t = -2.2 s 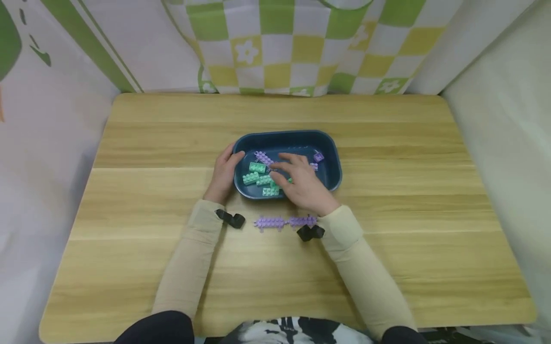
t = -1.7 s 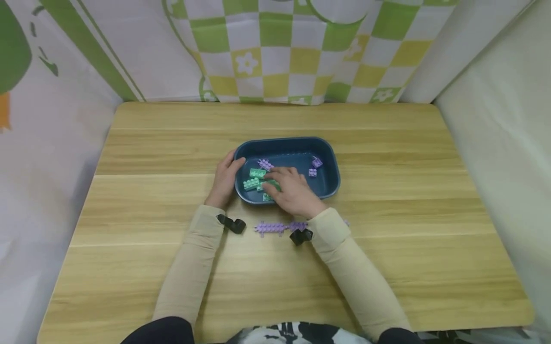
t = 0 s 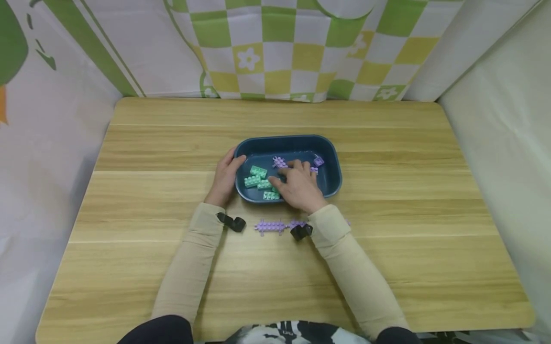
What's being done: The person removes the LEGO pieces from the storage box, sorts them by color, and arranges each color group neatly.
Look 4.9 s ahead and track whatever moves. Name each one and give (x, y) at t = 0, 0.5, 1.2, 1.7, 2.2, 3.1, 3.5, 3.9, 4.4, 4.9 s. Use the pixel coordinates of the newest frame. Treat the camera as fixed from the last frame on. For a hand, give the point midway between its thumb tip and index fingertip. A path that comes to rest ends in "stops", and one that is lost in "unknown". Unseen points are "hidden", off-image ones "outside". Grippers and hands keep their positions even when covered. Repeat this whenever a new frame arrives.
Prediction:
long purple LEGO piece: (282, 164) (279, 166) (280, 167) (287, 169) (302, 179) (339, 205) (352, 207) (360, 214) (368, 217) (368, 221)
right hand: (277, 175) (279, 174) (281, 166) (287, 169) (302, 180) (340, 206) (351, 208) (359, 213) (367, 216) (368, 220)

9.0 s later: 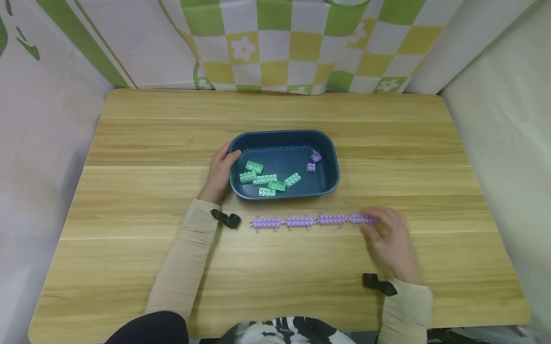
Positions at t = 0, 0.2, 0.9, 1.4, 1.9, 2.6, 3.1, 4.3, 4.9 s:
long purple LEGO piece: (362, 220) (380, 227) stops
small purple LEGO brick: (316, 157) (316, 157) (316, 157) hidden hidden hidden (304, 170) (304, 166) (306, 163)
right hand: (365, 218) (373, 207) (323, 171) (311, 170) (312, 167) (310, 169) (306, 168) (304, 167) (305, 163)

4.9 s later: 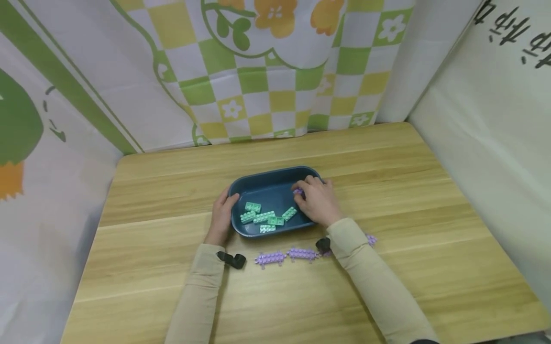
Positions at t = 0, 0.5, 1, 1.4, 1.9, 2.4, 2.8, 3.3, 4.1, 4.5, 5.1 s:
small purple LEGO brick: (298, 192) (302, 186) (305, 185) (311, 182) (360, 190) (400, 225) (396, 228) (393, 229) (390, 232) stops
right hand: (297, 192) (299, 186) (302, 185) (307, 183) (353, 190) (392, 223) (390, 227) (385, 228) (383, 229) stops

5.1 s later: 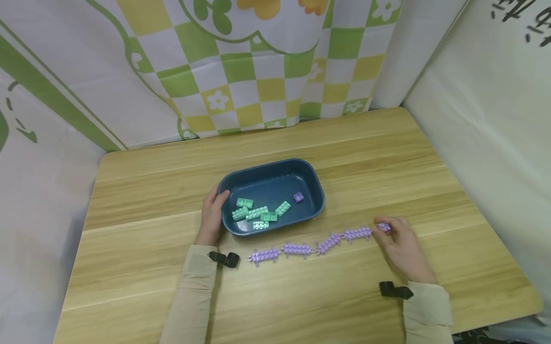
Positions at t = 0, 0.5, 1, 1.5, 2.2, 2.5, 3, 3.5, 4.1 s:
right hand: (376, 224) (379, 223) (378, 225) (377, 224) (376, 225) (384, 216) (338, 198) (295, 203) (294, 205)

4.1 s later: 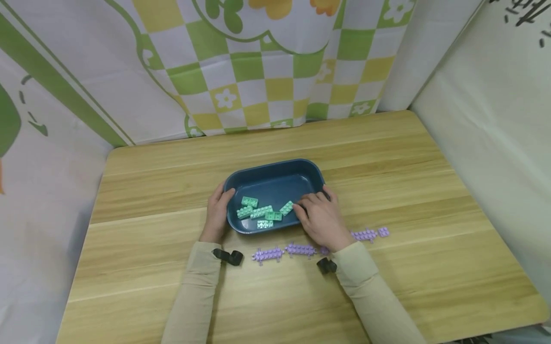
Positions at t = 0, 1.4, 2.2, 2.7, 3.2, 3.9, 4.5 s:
small purple LEGO brick: hidden (308, 197) (330, 196) (362, 200) (387, 209) (406, 222) (401, 226)
right hand: (299, 205) (306, 197) (329, 195) (360, 200) (385, 208) (404, 218) (398, 223)

